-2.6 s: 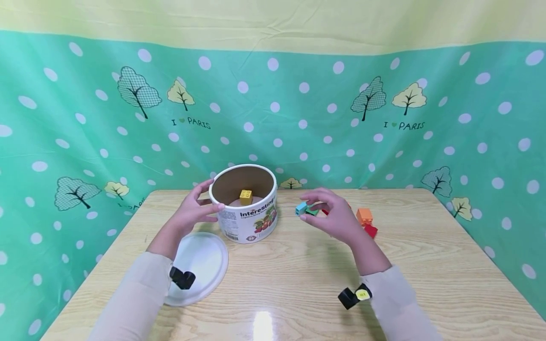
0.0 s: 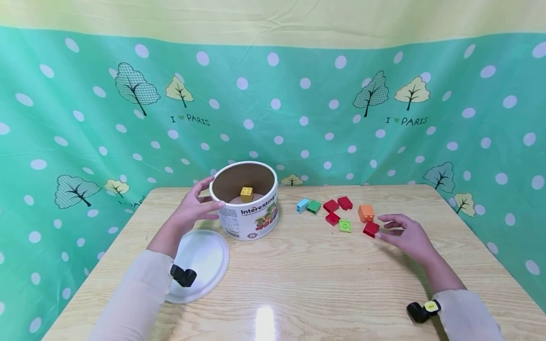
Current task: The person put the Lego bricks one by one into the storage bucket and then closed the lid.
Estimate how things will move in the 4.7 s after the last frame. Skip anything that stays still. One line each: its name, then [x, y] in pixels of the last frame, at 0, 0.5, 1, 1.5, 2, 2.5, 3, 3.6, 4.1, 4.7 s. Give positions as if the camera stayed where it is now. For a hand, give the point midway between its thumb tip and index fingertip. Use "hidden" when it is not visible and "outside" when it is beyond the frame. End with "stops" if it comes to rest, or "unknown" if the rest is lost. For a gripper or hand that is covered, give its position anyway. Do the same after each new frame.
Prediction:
red toy brick: [371, 229] [371, 230] [373, 229] [373, 228] [365, 226] [355, 219] [339, 210] [327, 202] [316, 190] [296, 183]
right hand: [377, 227] [372, 230] [373, 229] [372, 228] [365, 228] [355, 219] [340, 211] [326, 203] [314, 190] [295, 183]

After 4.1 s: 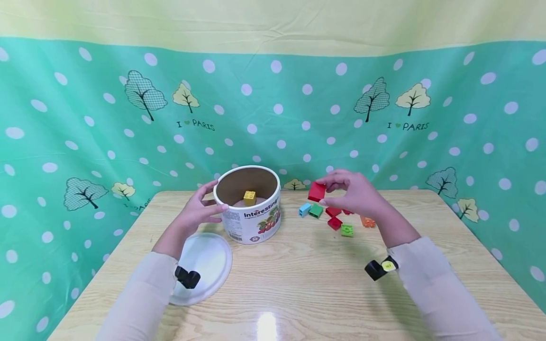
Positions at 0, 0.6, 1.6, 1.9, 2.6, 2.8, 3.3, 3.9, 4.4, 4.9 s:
red toy brick: [317, 191] [297, 183] [270, 176] [263, 175] [247, 204] stops
right hand: [316, 193] [297, 185] [270, 176] [262, 176] [254, 171] [255, 172] [263, 175] [277, 182] [292, 191] [310, 198]

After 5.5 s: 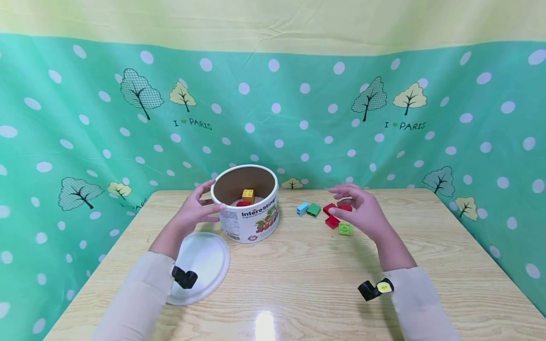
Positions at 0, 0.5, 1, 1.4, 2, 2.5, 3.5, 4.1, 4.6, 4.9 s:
orange toy brick: [366, 216] [366, 216] [366, 216] [366, 216] [366, 216] [366, 216] [364, 217] [359, 209] [352, 205] [346, 198]
right hand: [328, 201] [345, 204] [357, 209] [365, 214] [367, 213] [365, 214] [365, 217] [360, 211] [352, 205] [348, 199]

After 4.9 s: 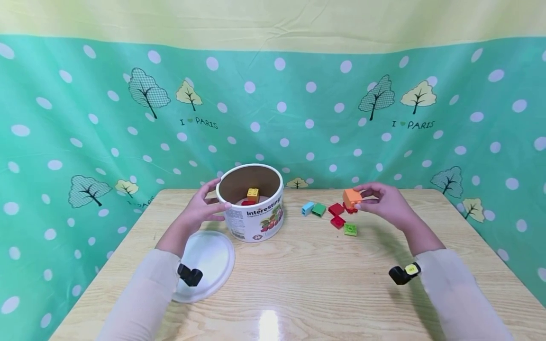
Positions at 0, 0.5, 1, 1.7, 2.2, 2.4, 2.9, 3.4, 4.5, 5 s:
orange toy brick: [352, 198] [336, 188] [319, 180] [294, 169] [277, 163] [270, 161] [261, 167] [258, 190] hidden hidden
right hand: [354, 198] [337, 190] [319, 181] [294, 169] [275, 163] [269, 161] [258, 165] [260, 169] [273, 174] [283, 181]

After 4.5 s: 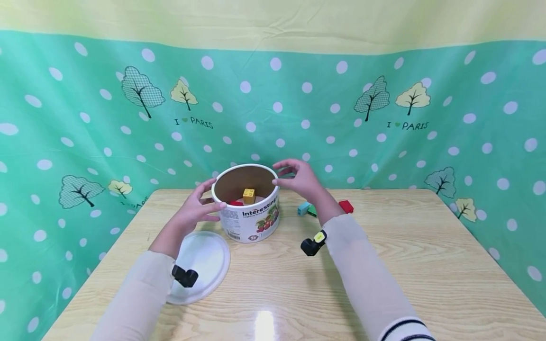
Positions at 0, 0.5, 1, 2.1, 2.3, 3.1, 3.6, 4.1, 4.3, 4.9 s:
right hand: [269, 174] [279, 182] [296, 191] [336, 210] [340, 214] [344, 226] [344, 231] [346, 230] [346, 230] [342, 223]

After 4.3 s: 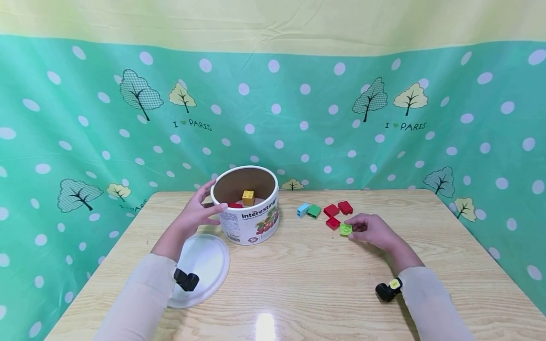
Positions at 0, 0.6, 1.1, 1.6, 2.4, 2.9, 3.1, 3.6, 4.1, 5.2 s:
lime green toy brick: [346, 229] [340, 221] [330, 208] [315, 197] [299, 182] [285, 176] [279, 173] [265, 171] [260, 171] hidden
right hand: [346, 231] [341, 224] [331, 210] [316, 199] [298, 183] [284, 176] [278, 174] [264, 171] [258, 171] [262, 178]

